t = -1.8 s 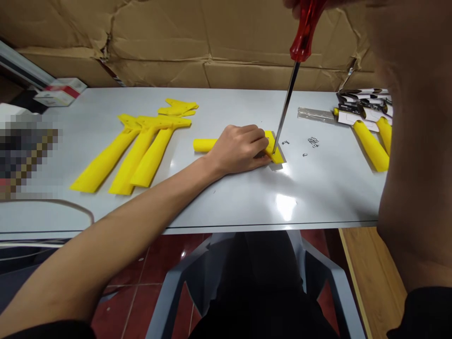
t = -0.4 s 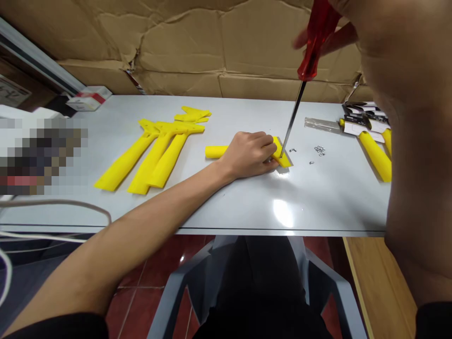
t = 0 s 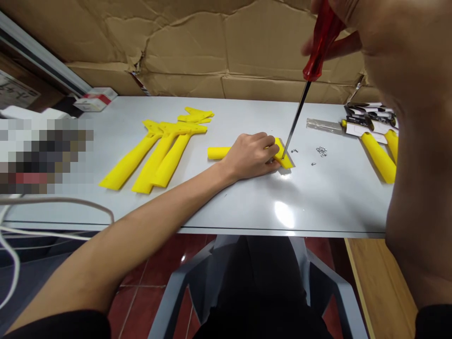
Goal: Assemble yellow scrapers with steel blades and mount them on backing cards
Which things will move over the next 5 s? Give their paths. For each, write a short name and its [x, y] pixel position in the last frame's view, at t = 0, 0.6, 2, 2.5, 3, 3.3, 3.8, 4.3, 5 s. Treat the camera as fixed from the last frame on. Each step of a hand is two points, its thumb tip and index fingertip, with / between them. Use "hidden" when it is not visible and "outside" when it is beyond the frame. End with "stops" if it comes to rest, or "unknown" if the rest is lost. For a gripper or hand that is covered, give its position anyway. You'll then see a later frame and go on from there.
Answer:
yellow scraper with steel blade: [247, 153] [246, 153] [246, 152] [245, 151] [237, 89] [188, 56] [232, 75] [238, 81] [249, 83]
black and white backing card: hidden hidden hidden hidden hidden [281, 119] [266, 147] [266, 144] [273, 138]
left hand: [276, 156]/[270, 156] [274, 155]/[269, 155] [270, 152]/[267, 155] [270, 151]/[268, 152] [251, 88]/[240, 104] [141, 10]/[171, 39] [204, 16]/[212, 45] [206, 41]/[211, 42] [223, 31]/[234, 64]

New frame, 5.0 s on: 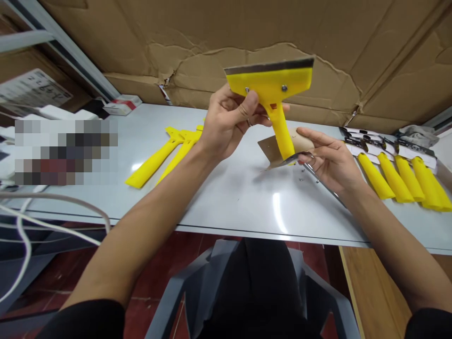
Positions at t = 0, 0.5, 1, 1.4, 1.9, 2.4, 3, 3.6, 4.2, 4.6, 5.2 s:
yellow scraper with steel blade: [275, 111] [268, 107] [276, 104] [281, 105] [305, 155] [298, 158] [356, 136] [409, 163] stops
black and white backing card: [285, 153] [287, 153] [307, 137] [310, 127] [293, 141] [286, 147] [345, 113] [402, 145] stops
yellow scraper handle: [196, 156] [196, 156] [196, 156] [196, 156] [196, 156] [196, 156] [196, 156] [196, 156] [209, 161] [218, 165] [267, 181]
left hand: [266, 80]/[264, 96] [247, 85]/[261, 98] [254, 94]/[256, 106] [260, 95]/[261, 106] [295, 138]/[281, 148] [294, 149]/[285, 123] [274, 132]/[275, 129] [270, 141]/[273, 136] [235, 137]/[235, 132] [231, 157]/[230, 144] [268, 146]/[266, 148]
right hand: [308, 151]/[298, 130] [297, 157]/[290, 146] [317, 131]/[307, 132] [313, 137]/[314, 121] [297, 156]/[294, 141] [288, 159]/[296, 154] [345, 143]/[345, 113] [401, 162]/[411, 143] [367, 137]/[367, 128] [321, 139]/[312, 136] [328, 145]/[324, 138]

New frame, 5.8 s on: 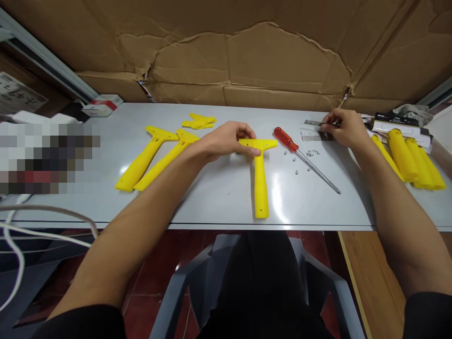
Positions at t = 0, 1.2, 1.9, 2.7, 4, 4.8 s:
yellow scraper handle: [260, 172] [264, 166] [259, 155] [267, 134] [252, 143] [241, 148]
steel blade: [318, 123] [278, 128] [283, 125] [281, 124] [279, 140] [269, 145]
left hand: [263, 157]/[256, 144] [287, 145]/[280, 136] [283, 135]/[273, 132] [290, 126]/[283, 129] [290, 141]/[276, 147] [268, 146]/[254, 153]
right hand: [322, 127]/[324, 124] [292, 152]/[296, 145] [299, 148]/[299, 129] [284, 155]/[284, 141] [278, 153]/[277, 152] [370, 117]/[359, 107]

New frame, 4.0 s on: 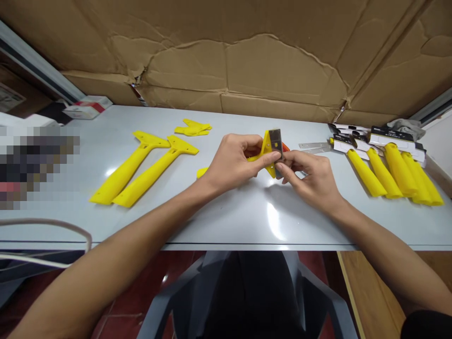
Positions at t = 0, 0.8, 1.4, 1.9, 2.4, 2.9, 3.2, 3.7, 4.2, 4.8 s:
yellow scraper handle: [247, 162] [239, 162] [246, 167] [252, 171] [242, 172] [238, 171] [237, 173] [239, 170] [243, 159] [237, 161]
steel blade: [277, 153] [266, 157] [265, 168] [264, 176] [264, 166] [262, 161] [271, 162] [269, 154] [269, 151] [267, 142]
yellow clamp plate: [192, 124] [192, 124] [191, 117] [190, 111] [292, 137] [266, 162] [261, 164] [260, 159] [261, 152] [259, 144]
left hand: [288, 156]/[273, 160] [265, 158]/[250, 165] unknown
right hand: [276, 167]/[274, 165] [366, 130]/[355, 120] unknown

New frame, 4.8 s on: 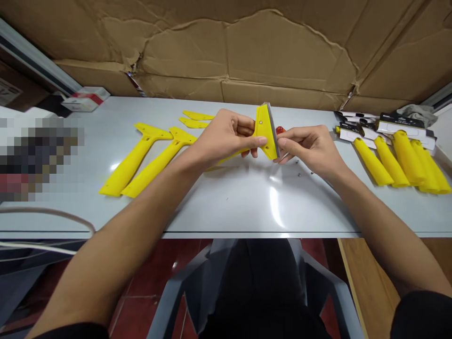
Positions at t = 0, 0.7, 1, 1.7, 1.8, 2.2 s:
yellow scraper handle: [242, 151] [245, 153] [244, 154] [243, 158] [244, 160] [236, 145]
steel blade: [273, 131] [276, 124] [275, 124] [279, 136] [281, 137] [290, 144]
yellow clamp plate: [266, 132] [270, 129] [270, 130] [271, 136] [273, 139] [285, 142]
small metal screw: hidden hidden hidden hidden [303, 137] [309, 119]
left hand: [278, 145]/[267, 146] [283, 143]/[265, 149] [282, 141]/[263, 151] [275, 147]/[263, 156] [277, 149]/[264, 159] [274, 145]/[275, 151]
right hand: [275, 144]/[269, 145] [275, 149]/[271, 145] [276, 147]/[277, 150] [293, 156]/[295, 156] [301, 137]/[300, 137] [307, 120]/[304, 126]

